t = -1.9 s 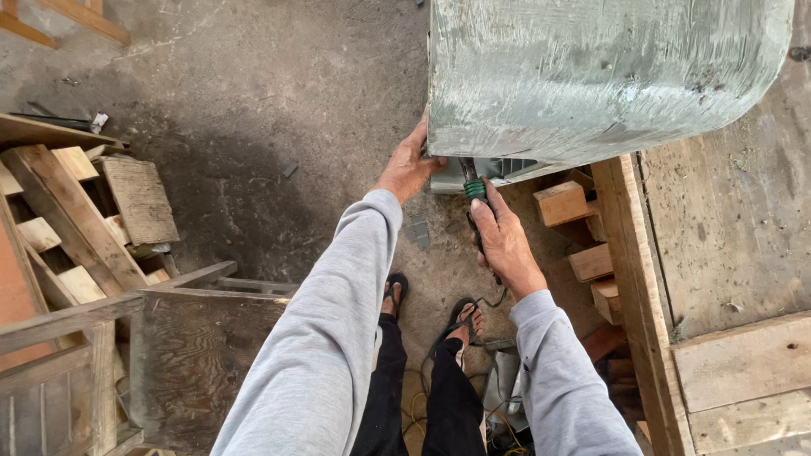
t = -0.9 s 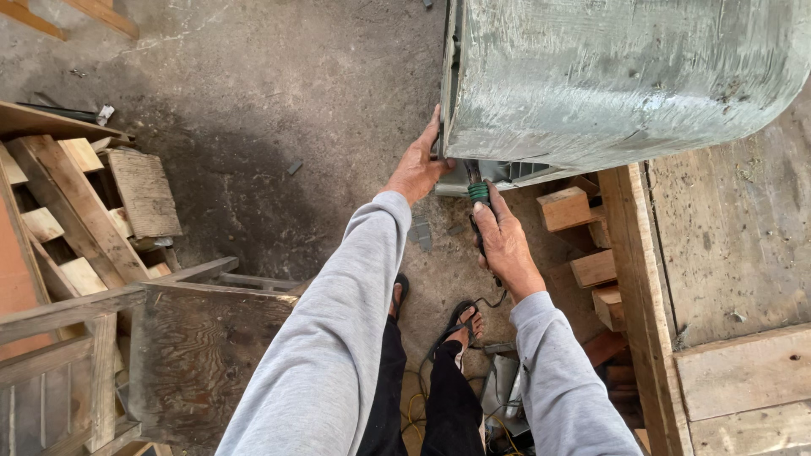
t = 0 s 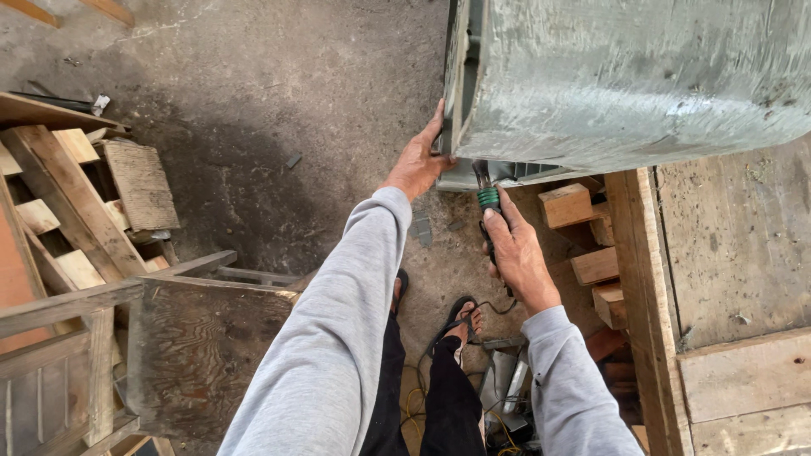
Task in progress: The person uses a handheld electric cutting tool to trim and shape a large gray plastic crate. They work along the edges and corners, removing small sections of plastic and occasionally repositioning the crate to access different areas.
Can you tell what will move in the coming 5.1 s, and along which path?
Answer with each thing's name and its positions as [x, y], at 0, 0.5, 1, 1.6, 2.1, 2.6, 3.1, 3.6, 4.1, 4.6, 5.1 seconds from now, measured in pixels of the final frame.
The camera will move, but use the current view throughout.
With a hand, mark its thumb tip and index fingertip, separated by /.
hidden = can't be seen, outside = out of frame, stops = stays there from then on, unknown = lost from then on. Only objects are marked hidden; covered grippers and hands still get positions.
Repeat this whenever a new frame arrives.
green and black electric cutting tool: [489, 204] [487, 202] [487, 201] [486, 201] [491, 206] [496, 200] [504, 206] [500, 205] [495, 206] [509, 217] [510, 210]
left hand: [457, 162]/[445, 98] [453, 164]/[442, 101] [455, 164]/[444, 101] [457, 163]/[445, 101] [457, 161]/[445, 98] [453, 164]/[441, 104] [510, 91]/[491, 6] [521, 71]/[504, 12] [481, 20]/[508, 14] [472, 27]/[498, 35] [473, 27]/[498, 34]
right hand: [488, 213]/[495, 189] [485, 210]/[492, 186] [484, 210]/[493, 185] [486, 210]/[493, 185] [491, 218]/[497, 191] [496, 210]/[501, 185] [503, 215]/[518, 191] [497, 214]/[513, 193] [491, 215]/[507, 194] [509, 225]/[518, 202] [510, 218]/[520, 198]

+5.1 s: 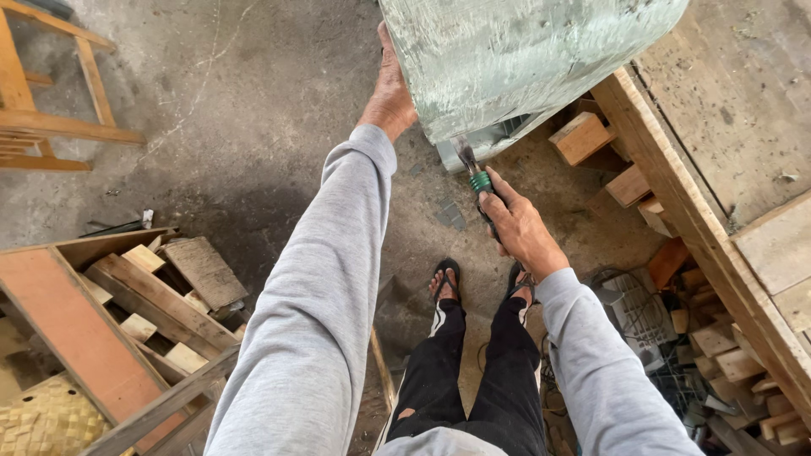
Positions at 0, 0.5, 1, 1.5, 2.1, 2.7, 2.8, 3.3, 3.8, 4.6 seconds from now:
left hand: [381, 37]/[411, 26] [379, 34]/[414, 11] [379, 29]/[408, 22] [384, 40]/[411, 25] [383, 50]/[398, 35] [381, 71]/[384, 85] [377, 69]/[386, 84] [388, 66]/[392, 82] [402, 47]/[409, 43] [393, 31]/[419, 14]

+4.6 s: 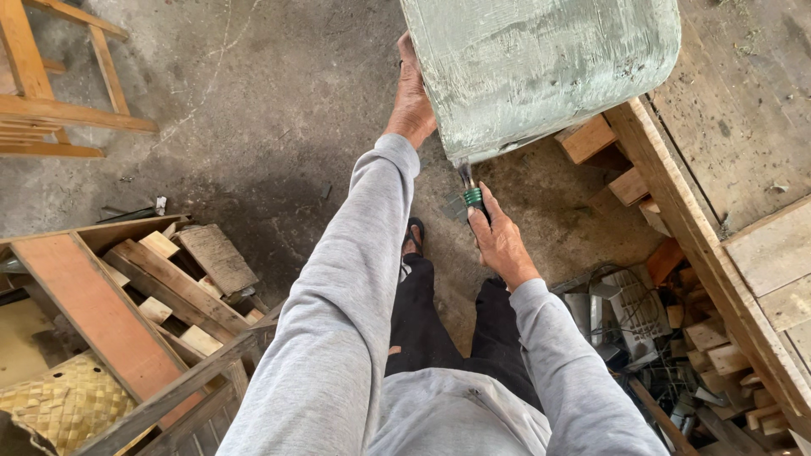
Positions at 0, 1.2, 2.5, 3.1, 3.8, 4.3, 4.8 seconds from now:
green and black electric cutting tool: [474, 201] [476, 202] [464, 213] [462, 220] [463, 226] [462, 225] [487, 223]
left hand: [405, 48]/[430, 30] [407, 43]/[435, 29] [470, 79]/[447, 33] [480, 67]/[459, 26] [492, 86]/[479, 26] [504, 95]/[482, 33] [492, 90]/[467, 29]
right hand: [471, 209]/[480, 185] [475, 214]/[484, 190] [463, 222]/[474, 200] [460, 229]/[473, 210] [460, 232]/[475, 213] [458, 232]/[473, 213] [467, 245]/[489, 229]

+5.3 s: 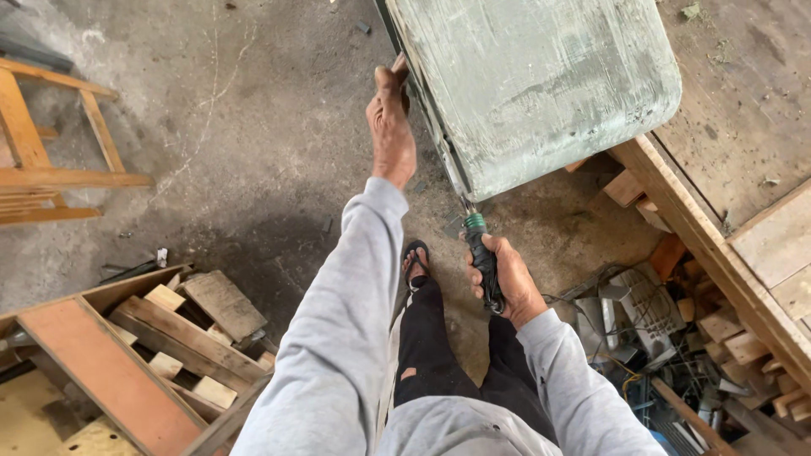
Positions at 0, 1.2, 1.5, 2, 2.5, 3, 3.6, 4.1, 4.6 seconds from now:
green and black electric cutting tool: [476, 231] [492, 204] [486, 197] [481, 193] [484, 205] [469, 187] [486, 201] [499, 191] [495, 181]
left hand: [377, 73]/[403, 55] [466, 202]/[456, 193] [455, 207]/[440, 203] [397, 129]/[382, 97] [386, 100]/[408, 86] [383, 99]/[415, 87] [391, 104]/[390, 85] [498, 191]/[520, 194] [494, 179]/[506, 185]
right hand: [488, 238]/[466, 239] [498, 211]/[489, 190] [494, 207]/[490, 182] [483, 202]/[476, 182] [489, 212]/[479, 208] [470, 198]/[472, 172] [488, 212]/[489, 186] [511, 201]/[504, 181] [502, 193]/[491, 176]

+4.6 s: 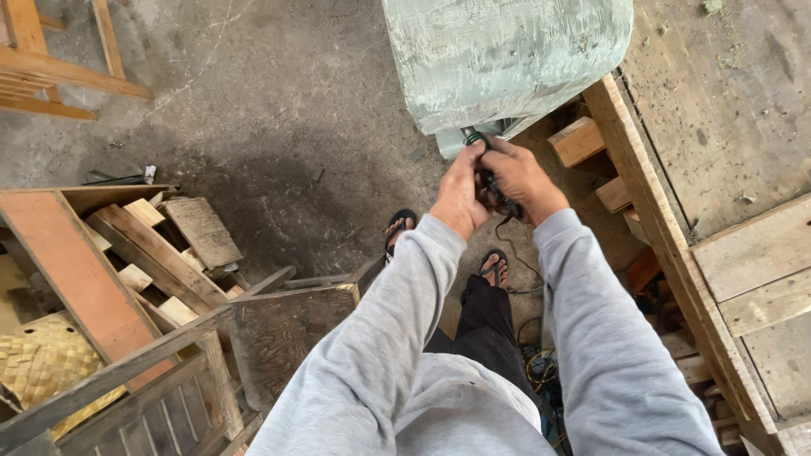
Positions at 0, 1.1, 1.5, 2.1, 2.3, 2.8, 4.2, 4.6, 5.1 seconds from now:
green and black electric cutting tool: [478, 143] [488, 154] [501, 151] [508, 181] [507, 179] [505, 167] [487, 205] [493, 212] [508, 192]
left hand: [478, 144]/[491, 153] [486, 159]/[496, 167] [480, 152]/[491, 169] [455, 60]/[451, 46] [435, 66]/[443, 65] [450, 54]/[459, 53] [502, 54]/[491, 9] [506, 63]/[495, 9] [493, 43]/[470, 8]
right hand: [479, 151]/[474, 136] [492, 166]/[500, 138] [503, 164]/[514, 134] [505, 196]/[517, 169] [501, 201]/[526, 166] [504, 183]/[515, 163] [481, 217]/[509, 189] [488, 222]/[503, 201] [506, 210]/[520, 183]

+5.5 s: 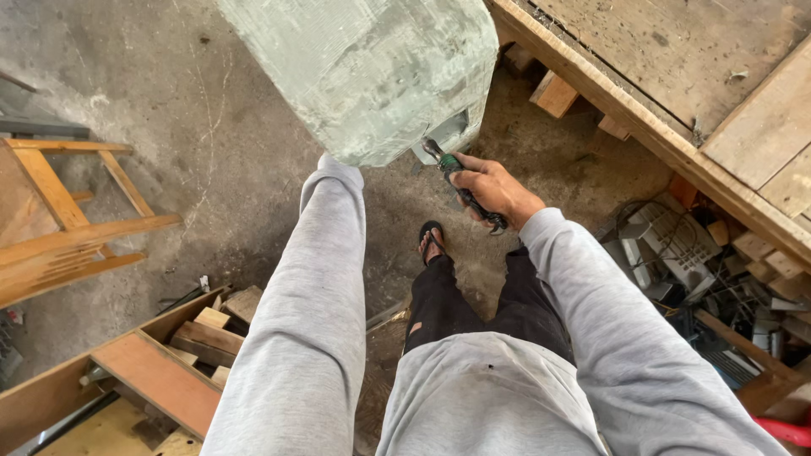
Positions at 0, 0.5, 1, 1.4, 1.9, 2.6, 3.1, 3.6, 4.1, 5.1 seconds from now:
green and black electric cutting tool: [451, 167] [451, 146] [433, 138] [481, 177] [455, 155] [460, 143] [453, 138] [442, 148] [446, 138] [445, 156]
left hand: [330, 126]/[338, 139] [329, 115]/[340, 129] [327, 101]/[345, 116] [388, 114]/[339, 47] [367, 113]/[330, 44] [376, 156]/[369, 144] [335, 127]/[351, 130] [309, 72]/[337, 60] [394, 142]/[363, 109] [346, 64]/[352, 66]
right hand: [457, 180]/[452, 158] [451, 158]/[453, 127] [440, 150]/[441, 134] [439, 139]/[442, 136] [454, 164]/[457, 144] [463, 158]/[466, 131] [457, 152]/[453, 124] [440, 156]/[445, 158] [461, 156]/[455, 145] [442, 164]/[454, 160]

